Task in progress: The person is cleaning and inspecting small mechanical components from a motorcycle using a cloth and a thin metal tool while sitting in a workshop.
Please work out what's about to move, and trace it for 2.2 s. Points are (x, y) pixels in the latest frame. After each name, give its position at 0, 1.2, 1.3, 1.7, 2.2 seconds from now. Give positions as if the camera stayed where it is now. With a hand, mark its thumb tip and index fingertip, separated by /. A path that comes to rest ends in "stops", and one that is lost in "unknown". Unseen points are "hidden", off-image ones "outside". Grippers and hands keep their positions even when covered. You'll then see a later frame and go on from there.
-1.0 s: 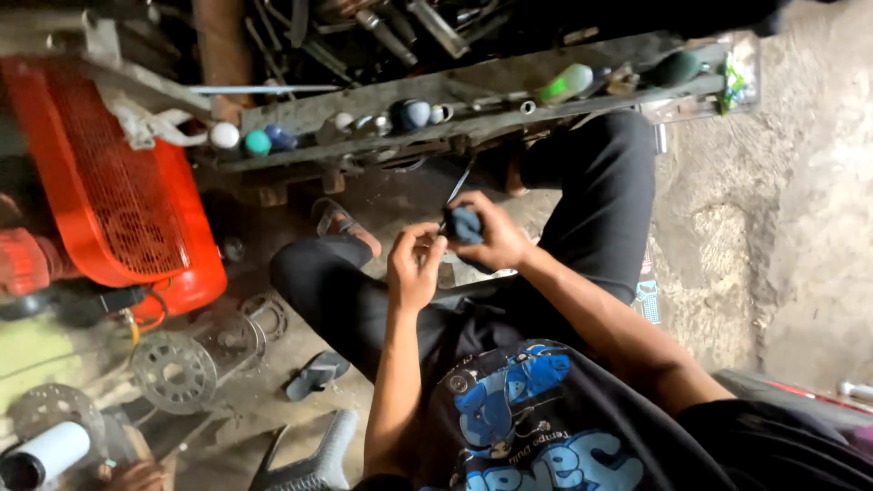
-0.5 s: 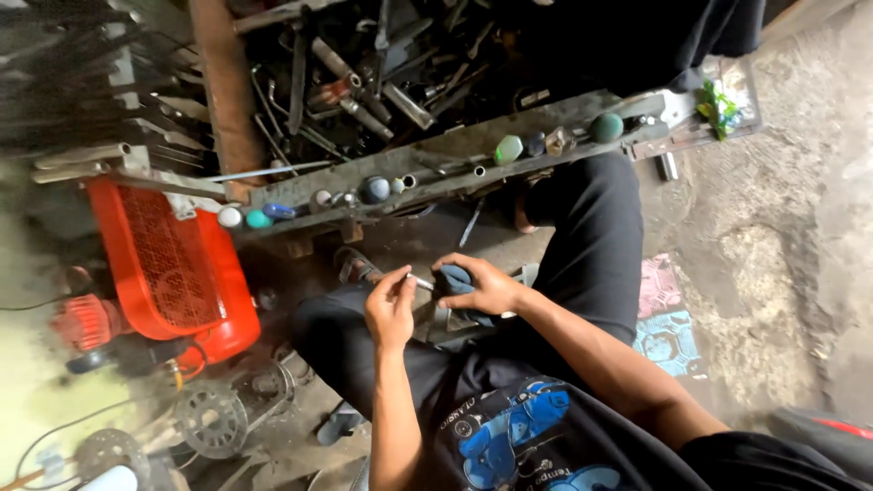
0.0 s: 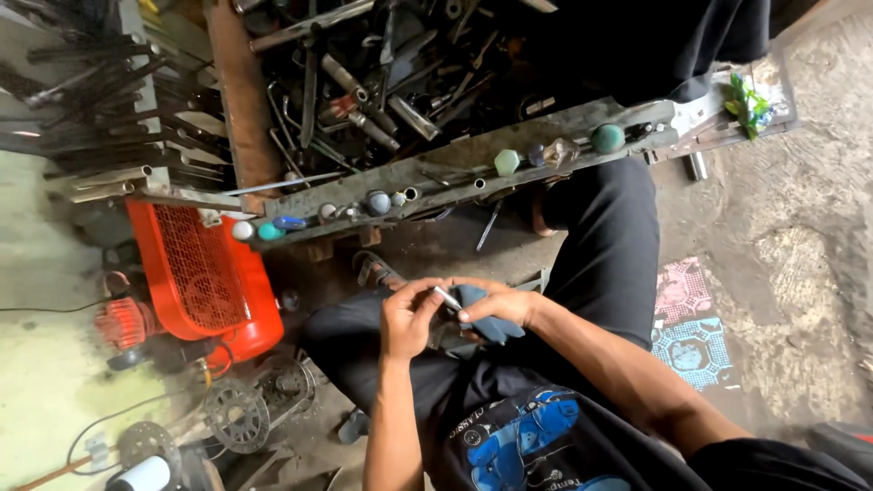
dark blue-grey cloth: (487, 315) (460, 283) (457, 250) (384, 79) (403, 122)
thin metal rod: (449, 300) (375, 304) (396, 305) (427, 312) (435, 311)
left hand: (439, 292)/(440, 282) (347, 299)/(355, 285) (364, 299)/(372, 287) (398, 301)/(406, 289) (402, 299)/(411, 287)
right hand: (460, 316)/(440, 295) (447, 298)/(453, 253) (443, 269)/(451, 207) (358, 116)/(366, 44) (433, 183)/(437, 165)

